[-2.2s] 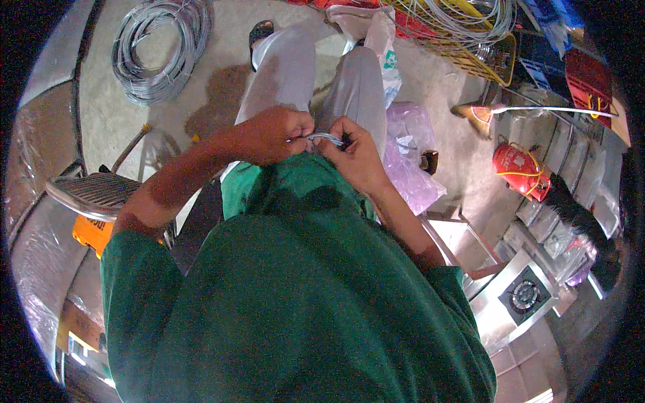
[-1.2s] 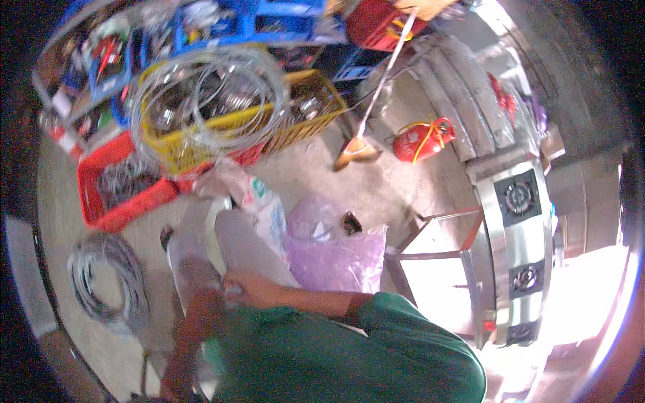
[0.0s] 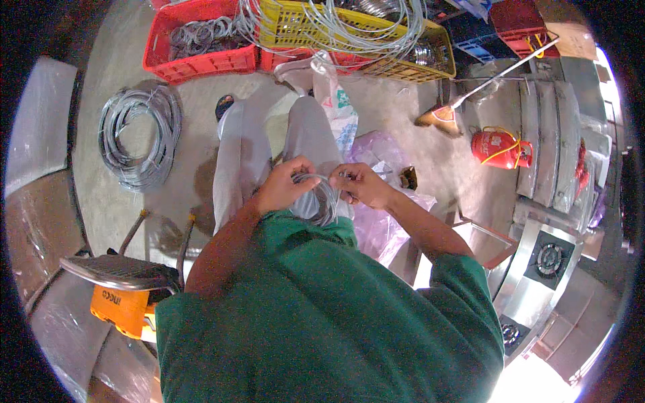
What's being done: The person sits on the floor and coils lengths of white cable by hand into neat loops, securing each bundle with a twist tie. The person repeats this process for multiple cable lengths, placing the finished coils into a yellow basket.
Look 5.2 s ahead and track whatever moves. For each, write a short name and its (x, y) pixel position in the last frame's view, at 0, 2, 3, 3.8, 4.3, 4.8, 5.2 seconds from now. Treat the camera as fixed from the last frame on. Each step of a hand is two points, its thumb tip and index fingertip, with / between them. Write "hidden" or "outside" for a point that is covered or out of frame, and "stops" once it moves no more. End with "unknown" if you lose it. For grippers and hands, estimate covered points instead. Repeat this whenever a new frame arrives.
small coil of grey cable: (315, 198) (315, 211) (313, 207) (315, 220) (319, 217) (322, 222) (324, 226)
left hand: (316, 182)/(310, 173) (314, 195)/(307, 190) (310, 198)/(310, 193) (311, 213)/(304, 204) (313, 211)/(305, 202) (312, 217)/(303, 208) (312, 222)/(304, 213)
right hand: (332, 180)/(331, 182) (327, 200)/(329, 199) (321, 203)/(330, 199) (322, 218)/(322, 206) (322, 216)/(325, 206) (327, 208)/(326, 212) (329, 214)/(324, 213)

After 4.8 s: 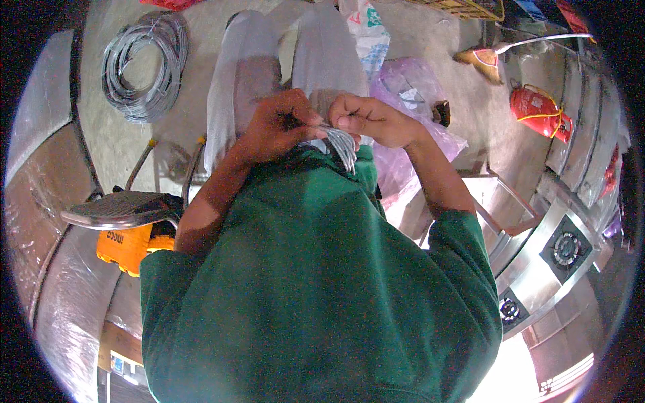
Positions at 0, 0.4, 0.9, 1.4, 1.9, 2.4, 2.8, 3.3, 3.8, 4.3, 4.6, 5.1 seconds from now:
small coil of grey cable: (333, 143) (334, 148) (324, 126) (317, 120) (322, 124) (313, 119) (314, 113) (321, 116) (326, 126) (332, 143) (330, 140) (330, 132)
left hand: (320, 137)/(310, 125) (319, 142)/(310, 130) (312, 119)/(304, 111) (306, 100)/(302, 92) (314, 109)/(309, 103) (299, 106)/(293, 100) (313, 107)/(304, 94) (317, 111)/(309, 99) (317, 123)/(316, 110) (324, 141)/(324, 130) (321, 140)/(320, 128) (324, 131)/(322, 120)
right hand: (339, 125)/(339, 131) (341, 134)/(336, 132) (400, 101)/(356, 95) (339, 109)/(340, 102) (337, 107)/(338, 103) (317, 98)/(328, 110) (326, 98)/(332, 111) (333, 110)/(334, 119) (339, 118)/(340, 118) (352, 145)/(335, 126) (352, 140)/(338, 126) (346, 133)/(341, 119)

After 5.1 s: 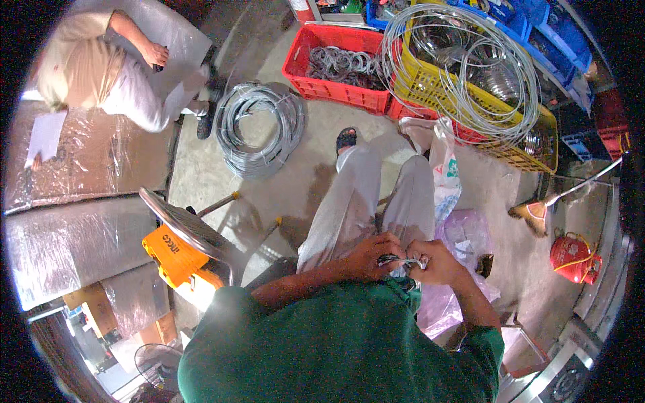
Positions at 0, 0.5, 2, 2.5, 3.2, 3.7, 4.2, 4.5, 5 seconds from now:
small coil of grey cable: (401, 266) (402, 269) (404, 256) (354, 98) hidden hidden hidden hidden hidden
left hand: (398, 264)/(400, 257) (393, 262)/(395, 253) (391, 258)/(388, 245) (314, 179)/(320, 178) (345, 181)/(340, 181) (356, 164)/(351, 165) (494, 73)/(484, 52) (511, 23)/(510, 32) unknown
right hand: (411, 270)/(411, 260) (407, 255)/(400, 259) (422, 257)/(415, 240) (375, 90)/(373, 103) (512, 67)/(515, 70) (519, 60)/(524, 64) (522, 58)/(525, 60) (519, 81)/(520, 81) (527, 72)/(533, 69)

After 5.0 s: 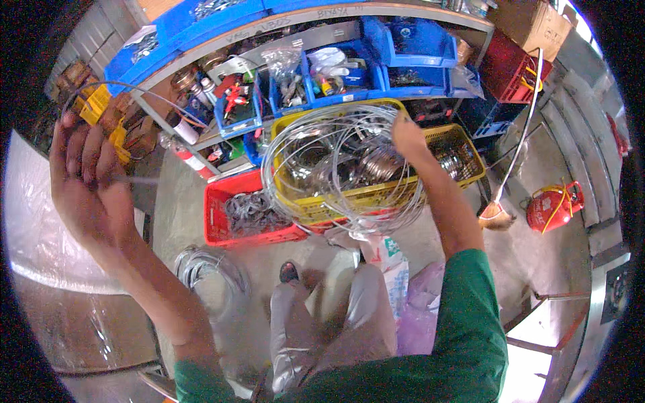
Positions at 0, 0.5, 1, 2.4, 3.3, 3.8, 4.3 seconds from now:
long length of grey cable: (116, 87) (100, 287) (270, 330) (245, 381) (261, 380) (258, 317) (273, 312)
left hand: (59, 136)/(70, 120) (111, 289)/(125, 277) (293, 336)/(317, 350) (179, 359)/(189, 362) (224, 343)/(257, 326) (284, 335)/(272, 314) (311, 345)/(288, 323)
right hand: (398, 130)/(403, 121) outside (316, 358)/(314, 342) (280, 388)/(288, 382) outside/(272, 395) (267, 332)/(263, 304) (268, 320)/(255, 324)

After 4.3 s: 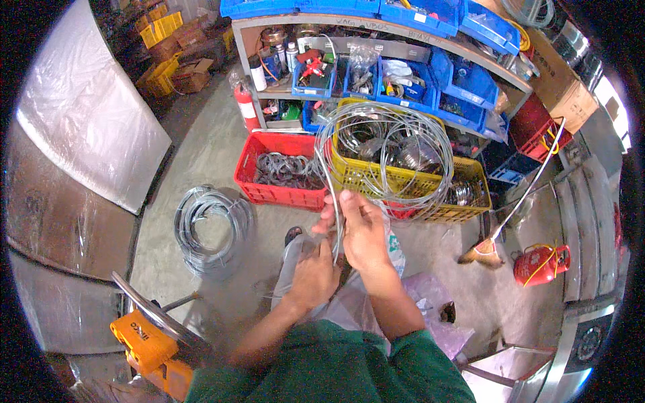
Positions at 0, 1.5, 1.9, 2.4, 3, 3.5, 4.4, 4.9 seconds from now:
long length of grey cable: (334, 207) (343, 217) (319, 189) (300, 221) (276, 190) (224, 215) (184, 241) (261, 205)
left hand: (339, 263)/(328, 235) (335, 218)/(343, 205) (284, 162)/(283, 158) (295, 244)/(301, 272) (305, 222)/(300, 225) (257, 235)/(255, 236) (116, 257)/(146, 307) (208, 205)/(216, 261)
right hand: (349, 191)/(327, 201) (345, 217)/(332, 226) (333, 215)/(321, 222) (328, 187)/(322, 185) (289, 269)/(287, 265) (275, 234)/(271, 224) (281, 208)/(279, 207) (311, 235)/(312, 227)

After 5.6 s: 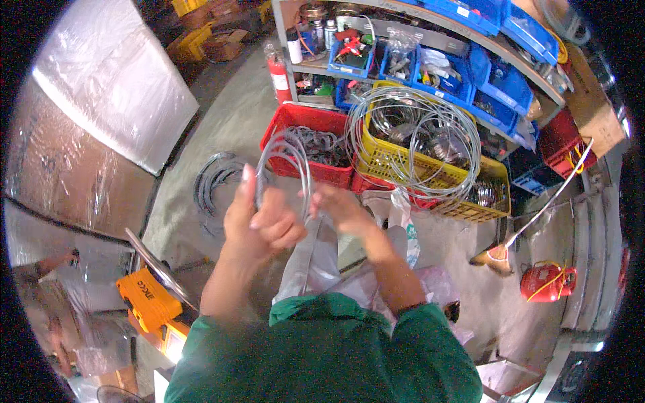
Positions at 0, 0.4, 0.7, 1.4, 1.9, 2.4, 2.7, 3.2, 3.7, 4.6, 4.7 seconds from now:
long length of grey cable: (284, 179) (311, 189) (290, 188) (284, 217) (303, 236) (292, 211) (245, 180) (225, 174) (171, 172) (312, 222) (313, 223)
left hand: (241, 168)/(250, 228) (342, 215)/(324, 218) (321, 208)/(304, 212) (313, 225)/(305, 249) (293, 213)/(283, 245) (253, 181)/(255, 214) (186, 164)/(192, 194) (158, 167)/(163, 194) (126, 166)/(131, 193) (267, 207)/(280, 230) (270, 206)/(282, 229)
right hand: (317, 203)/(305, 199) (312, 248)/(312, 246) (312, 250)/(312, 251) (321, 227)/(326, 216) (311, 228)/(315, 233) (306, 181)/(291, 190) (319, 204)/(298, 216) (329, 236)/(326, 244) (355, 234)/(351, 231) (345, 201)/(334, 200) (340, 208)/(325, 210)

